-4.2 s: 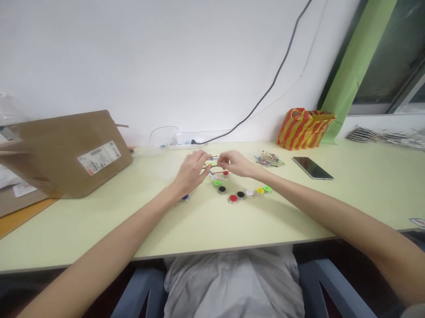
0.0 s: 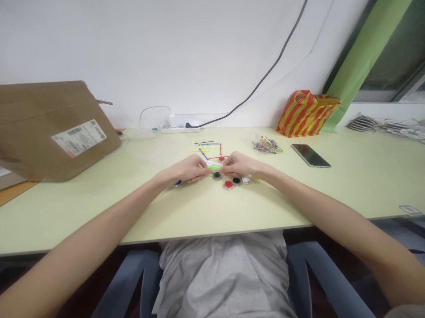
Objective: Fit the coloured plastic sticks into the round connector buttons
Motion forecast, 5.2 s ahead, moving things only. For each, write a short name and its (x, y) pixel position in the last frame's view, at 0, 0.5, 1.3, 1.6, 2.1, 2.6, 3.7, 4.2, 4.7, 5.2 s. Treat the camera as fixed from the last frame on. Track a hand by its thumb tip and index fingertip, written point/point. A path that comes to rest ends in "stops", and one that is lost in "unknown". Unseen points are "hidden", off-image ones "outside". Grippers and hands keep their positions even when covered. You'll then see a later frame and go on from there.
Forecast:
black round connector button: (216, 175) (216, 160) (218, 167) stops
black plastic stick: (215, 172) (214, 159) (217, 165) (214, 167) stops
blue round connector button: (178, 183) (178, 183) (178, 183) (178, 183) (181, 183) (203, 180) (211, 182) stops
blue plastic stick: (203, 144) (203, 144) (203, 144) (203, 144) (203, 144) (202, 144) (214, 162) (211, 160) (193, 162) (194, 165)
left hand: (215, 171)/(198, 180) (214, 159)/(203, 167) (213, 168)/(209, 168) (200, 157)/(195, 160) (182, 190)/(180, 183) (205, 187)/(195, 181) (212, 165)/(207, 167) (215, 165)/(207, 172) (203, 172)/(196, 180) (203, 177)/(202, 181)
right hand: (221, 174)/(232, 176) (218, 156)/(227, 165) (223, 159)/(227, 162) (227, 155)/(228, 157) (223, 143)/(219, 142) (209, 145)/(208, 144) (219, 159)/(220, 163) (220, 161)/(222, 166) (209, 171)/(213, 176) (211, 172)/(215, 177)

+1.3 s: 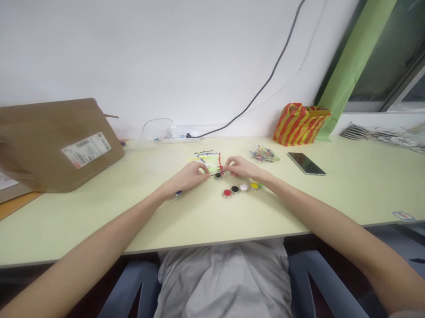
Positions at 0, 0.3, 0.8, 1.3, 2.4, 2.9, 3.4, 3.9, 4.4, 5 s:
blue round connector button: (178, 193) (178, 193) (183, 192) (203, 189) (211, 190) stops
blue plastic stick: (204, 153) (204, 153) (204, 153) (202, 154) (214, 172) (210, 170) (193, 171) (194, 174) stops
left hand: (213, 177)/(209, 177) (200, 167)/(196, 169) (183, 198)/(181, 192) (205, 196)/(195, 190) (212, 174)/(207, 176) (215, 174)/(207, 181) (203, 181)/(196, 189) (203, 186)/(202, 190) (203, 185)/(200, 188) (202, 188)/(197, 193)
right hand: (222, 168)/(227, 171) (227, 165)/(227, 166) (222, 152)/(218, 152) (209, 154)/(208, 153) (218, 168)/(219, 172) (219, 170)/(221, 175) (209, 180)/(213, 185) (211, 181)/(215, 185) (210, 179)/(216, 185) (212, 184)/(212, 186)

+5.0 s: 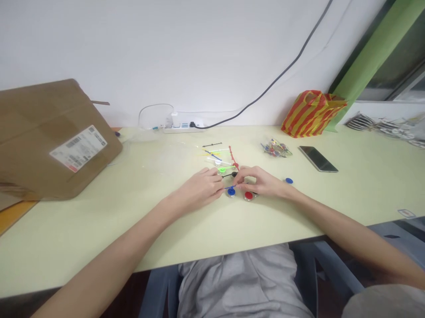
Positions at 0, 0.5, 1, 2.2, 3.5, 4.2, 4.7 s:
blue round connector button: (231, 192) (231, 192) (231, 192) (232, 192) (234, 190) (232, 189) (252, 157)
blue plastic stick: (229, 187) (230, 188) (230, 189) (232, 193) (235, 191) (234, 190) (251, 158)
left hand: (224, 191)/(217, 195) (224, 191)/(217, 195) (225, 190)/(229, 191) (229, 192)/(233, 195) (226, 192)/(231, 194) (226, 190)/(230, 193) (207, 175)/(200, 178)
right hand: (236, 188)/(235, 189) (235, 189)/(233, 191) (236, 190)/(235, 192) (238, 191)/(237, 195) (237, 188)/(236, 192) (231, 190)/(229, 191) (249, 157)/(248, 159)

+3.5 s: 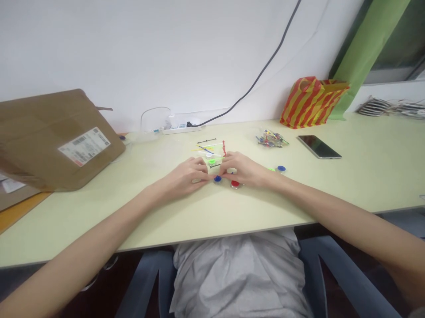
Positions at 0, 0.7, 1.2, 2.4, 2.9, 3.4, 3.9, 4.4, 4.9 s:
blue round connector button: (218, 178) (216, 178) (237, 146) (237, 160) stops
blue plastic stick: (216, 178) (215, 177) (234, 145) (237, 161) stops
yellow round connector button: hidden hidden (172, 188) hidden hidden (206, 191) (218, 191) stops
left hand: (210, 181)/(217, 183) (209, 179)/(215, 183) (191, 165)/(186, 169) (187, 197)/(184, 190) (201, 189)/(194, 186) (209, 190)/(204, 188) (220, 189)/(205, 194) (225, 181)/(209, 192) (225, 183)/(209, 192)
right hand: (222, 177)/(222, 181) (216, 180)/(215, 181) (236, 147)/(235, 149) (242, 142)/(237, 134) (201, 150)/(198, 149) (202, 142)/(201, 143) (204, 148)/(201, 150) (205, 147)/(203, 150) (207, 146)/(205, 148)

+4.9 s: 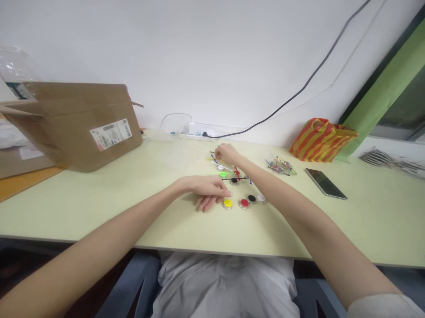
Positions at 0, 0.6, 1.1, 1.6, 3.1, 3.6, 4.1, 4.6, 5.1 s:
yellow round connector button: (228, 203) (228, 203) (228, 203) (229, 201) (234, 185) stops
yellow plastic stick: hidden (220, 142) (238, 172) (245, 172) (231, 175) (231, 175) (229, 177) (230, 179) (233, 181)
left hand: (238, 197)/(219, 203) (237, 195)/(217, 203) (236, 198)/(218, 203) (235, 200)/(221, 196) (229, 175)/(227, 178) (230, 176)/(230, 179) (230, 178)/(224, 183) (231, 181)/(229, 186) (231, 183)/(229, 188)
right hand: (219, 157)/(216, 159) (218, 143)/(217, 145) (239, 172)/(240, 178) (241, 172)/(235, 173) (236, 174)/(232, 176) (237, 174)/(232, 179) (236, 175)/(234, 182) (235, 178)/(238, 183) (237, 179)/(242, 187)

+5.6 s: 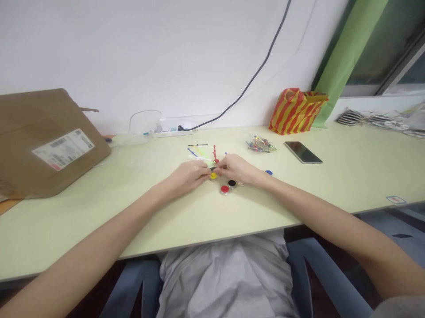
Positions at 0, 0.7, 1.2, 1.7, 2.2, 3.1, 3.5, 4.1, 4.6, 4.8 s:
yellow round connector button: (213, 176) (213, 176) (229, 162) (242, 152) (240, 155) (235, 157) (234, 157) (233, 159) (232, 162) (231, 162)
yellow plastic stick: (211, 173) hidden hidden hidden hidden (235, 156) (235, 157) (234, 158) (232, 161) (232, 161)
white button with white stick: hidden hidden hidden hidden hidden (195, 156) (197, 159) (197, 162) stops
left hand: (210, 175)/(211, 180) (209, 175)/(211, 179) (205, 164)/(214, 154) (205, 172)/(212, 159) (203, 171)/(210, 168) (189, 160)/(194, 157) (194, 163)/(199, 164) (189, 153)/(196, 157) (168, 158)/(164, 146) (162, 159)/(166, 148)
right hand: (216, 170)/(224, 178) (214, 173)/(215, 175) (224, 154)/(226, 156) (241, 151)/(241, 152) (243, 154)/(237, 156) (241, 153)/(236, 157) (238, 154)/(234, 156) (237, 153)/(234, 154) (233, 161)/(238, 161) (233, 164)/(236, 161)

